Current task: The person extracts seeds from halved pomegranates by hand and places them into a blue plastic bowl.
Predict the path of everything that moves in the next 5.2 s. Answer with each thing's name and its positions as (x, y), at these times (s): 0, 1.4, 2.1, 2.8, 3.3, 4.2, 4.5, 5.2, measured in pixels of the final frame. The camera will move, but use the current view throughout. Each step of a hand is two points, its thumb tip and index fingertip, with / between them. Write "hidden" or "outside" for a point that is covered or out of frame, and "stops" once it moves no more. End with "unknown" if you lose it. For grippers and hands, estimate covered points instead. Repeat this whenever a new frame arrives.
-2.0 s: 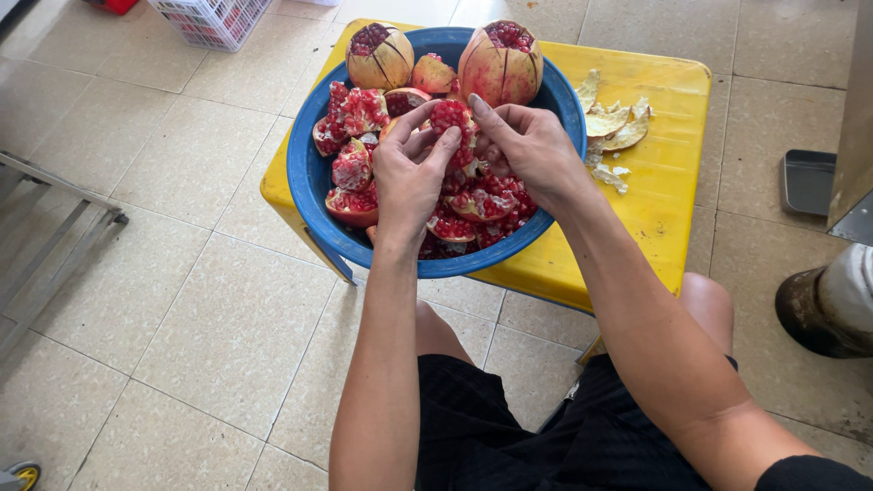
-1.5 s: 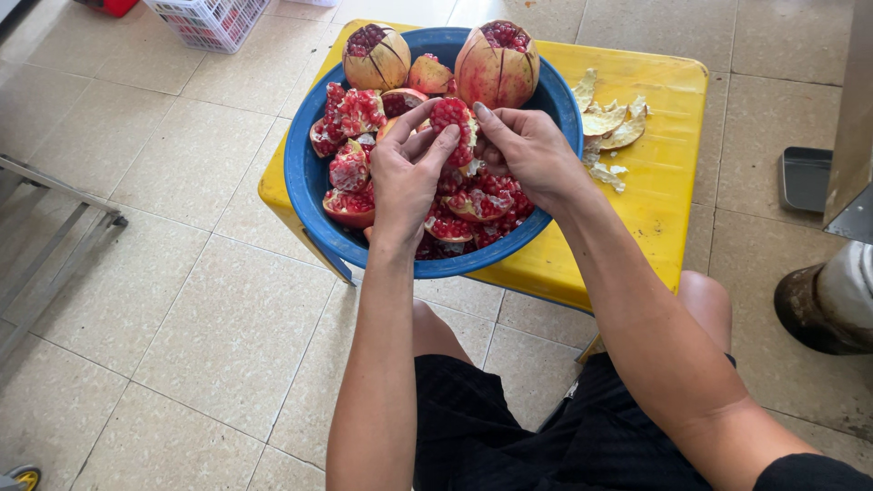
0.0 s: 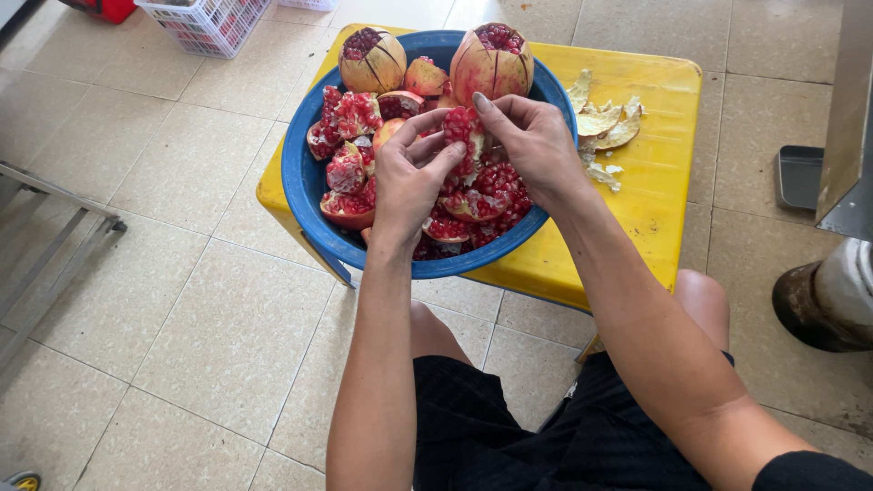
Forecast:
pomegranate chunk with pale pith: (462, 134) (445, 129) (446, 124) (450, 133) (447, 133) (447, 143) (442, 143) (439, 137)
left hand: (462, 146)/(451, 111) (442, 124)/(431, 113) (441, 129)/(442, 117) (455, 144)/(441, 116) (441, 132)/(430, 105) (436, 139)/(446, 123) (443, 133)/(446, 124) (441, 125)/(444, 119)
right hand: (479, 100)/(472, 121) (460, 127)/(458, 109) (470, 112)/(457, 116) (454, 126)/(453, 102) (468, 114)/(454, 97) (469, 120)/(459, 121) (474, 117)/(458, 117) (472, 114)/(460, 116)

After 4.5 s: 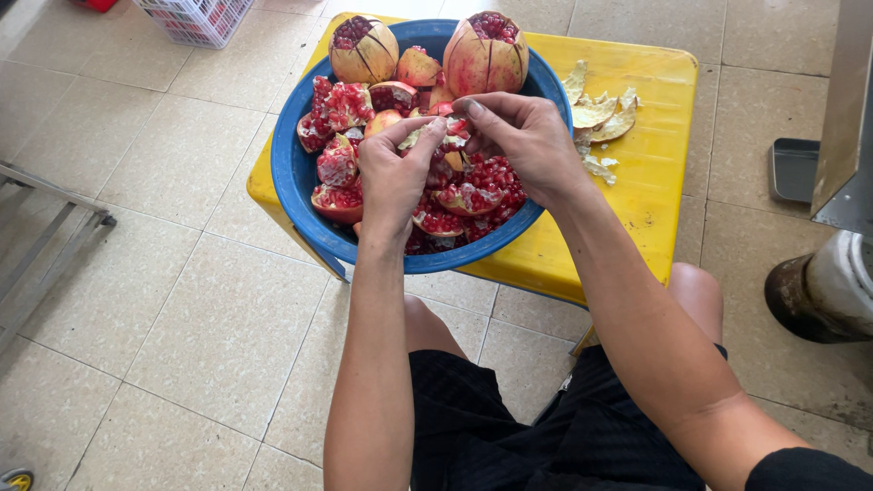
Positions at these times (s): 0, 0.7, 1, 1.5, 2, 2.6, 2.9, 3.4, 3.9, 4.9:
pomegranate chunk with pale pith: (439, 134) (436, 128) (437, 127) (439, 126) (430, 142) (445, 112) (455, 119) (458, 126) (439, 112) (448, 119)
left hand: (441, 123)/(443, 115) (439, 116)/(441, 109) (441, 117)/(444, 110) (435, 116)/(437, 112) (405, 99)/(434, 131) (444, 122)/(436, 96) (449, 128)/(451, 111) (442, 129)/(446, 112) (447, 123)/(437, 103) (445, 128)/(446, 102)

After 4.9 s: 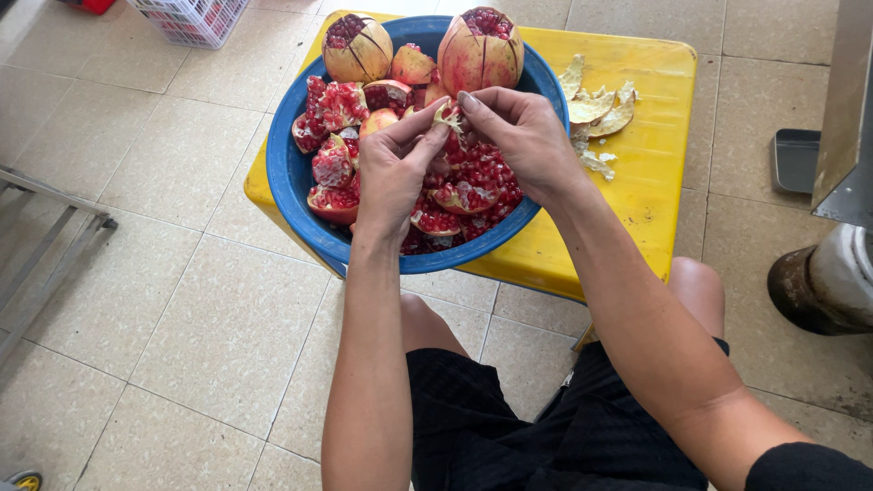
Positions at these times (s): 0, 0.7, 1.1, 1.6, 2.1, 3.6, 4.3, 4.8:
pomegranate chunk with pale pith: (447, 119) (436, 142) (430, 132) (429, 156) (435, 156) (447, 153) (444, 149) (446, 140)
left hand: (445, 128)/(446, 102) (417, 122)/(434, 103) (442, 116)/(448, 116) (431, 105)/(459, 125) (442, 114)/(456, 123) (479, 153)/(478, 140) (475, 143)/(472, 137) (441, 126)/(431, 71)
right hand: (468, 102)/(457, 107) (470, 98)/(463, 111) (468, 103)/(455, 118) (462, 113)/(462, 104) (551, 118)/(548, 102) (489, 141)/(489, 136) (485, 125)/(493, 117) (525, 105)/(524, 95)

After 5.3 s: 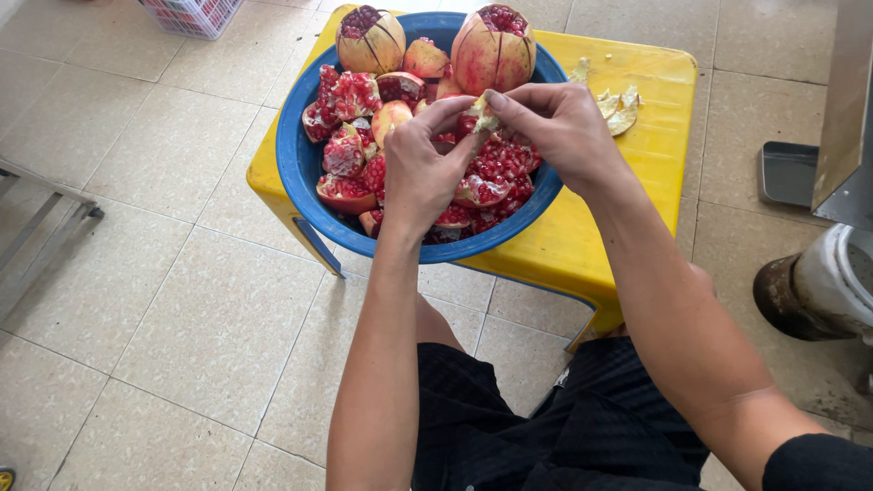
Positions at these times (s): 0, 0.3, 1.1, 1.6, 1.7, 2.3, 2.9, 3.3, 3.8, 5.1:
pomegranate chunk with pale pith: (480, 117) (482, 120) (461, 118) (475, 123) (478, 129) (457, 108) (455, 116) (465, 129) (459, 124) (452, 117)
left hand: (485, 130)/(475, 100) (486, 135)/(476, 98) (473, 128)/(454, 101) (476, 135)/(468, 110) (479, 140)/(473, 110) (449, 108)/(448, 94) (438, 111)/(439, 99) (451, 114)/(456, 106) (445, 112)/(443, 102) (438, 102)/(445, 100)
right hand: (496, 101)/(490, 111) (501, 101)/(493, 103) (520, 87)/(509, 65) (586, 110)/(577, 90) (547, 105)/(540, 82) (474, 103)/(466, 97) (482, 97)/(465, 86) (474, 99)/(463, 90) (484, 95)/(467, 84) (472, 118)/(467, 113)

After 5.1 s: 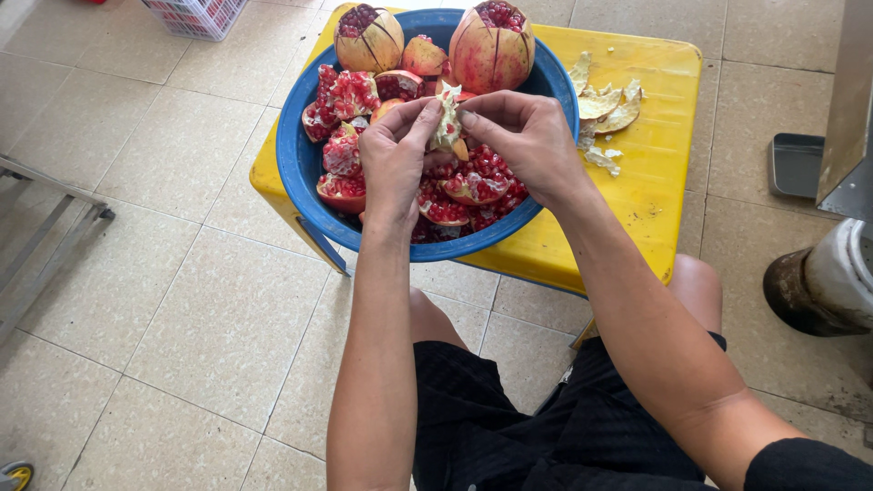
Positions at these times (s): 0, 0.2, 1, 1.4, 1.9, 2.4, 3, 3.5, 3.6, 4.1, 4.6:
pomegranate chunk with pale pith: (447, 117) (440, 117) (458, 127) (452, 122) (443, 118) (452, 136) (442, 127) (452, 132) (452, 130) (446, 121) (590, 77)
left hand: (433, 103)/(440, 101) (424, 100)/(427, 97) (452, 131)/(457, 118) (432, 121)/(431, 104) (429, 112)/(426, 103) (445, 119)/(452, 117) (462, 133)/(445, 89) (477, 141)/(460, 100) (479, 138)/(463, 100) (464, 130)/(442, 79) (594, 89)/(576, 47)
right hand: (467, 119)/(463, 113) (472, 112)/(469, 107) (482, 101)/(472, 115) (477, 108)/(464, 117) (474, 113)/(467, 103) (466, 121)/(463, 119) (476, 110)/(467, 104) (466, 121)/(469, 111) (468, 118)/(473, 111) (480, 107)/(477, 106) (645, 55)/(633, 49)

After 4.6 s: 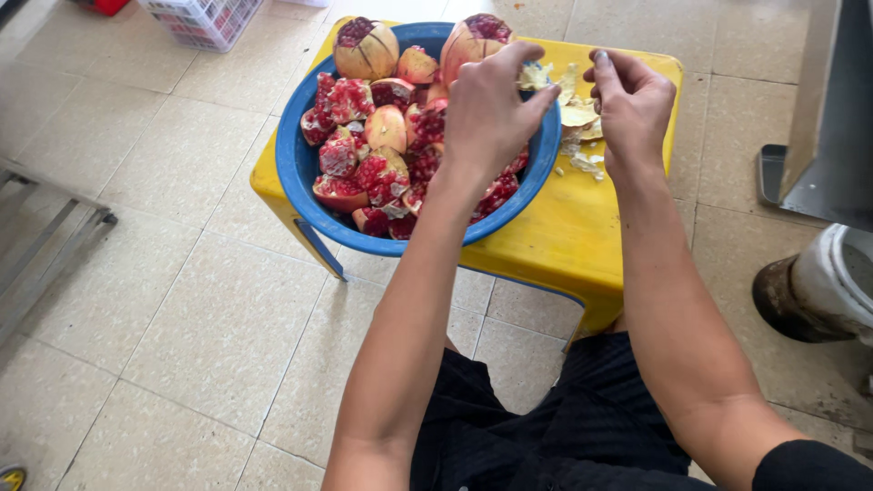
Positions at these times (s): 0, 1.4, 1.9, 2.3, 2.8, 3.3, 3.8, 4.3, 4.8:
pomegranate chunk with pale pith: (535, 76) hidden hidden (548, 168) stops
red-skinned pomegranate wedge with white membrane: hidden (419, 121) (411, 138) (413, 113) (409, 125) (388, 124) (392, 127) (408, 140) (404, 114)
left hand: (550, 91)/(533, 54) (392, 115)/(385, 111) (351, 100)/(354, 95) (387, 87)/(418, 128) (385, 74)/(402, 113) (358, 78)/(397, 121) (361, 77)/(390, 113) (427, 110)/(416, 136) (445, 122)/(415, 92)
right hand: (597, 62)/(588, 57) (447, 44)/(456, 25) (426, 162)/(402, 129) (413, 137)/(411, 91) (418, 129)/(413, 114) (403, 136)/(395, 114) (410, 115)/(407, 120) (437, 85)/(448, 93) (562, 66)/(566, 60)

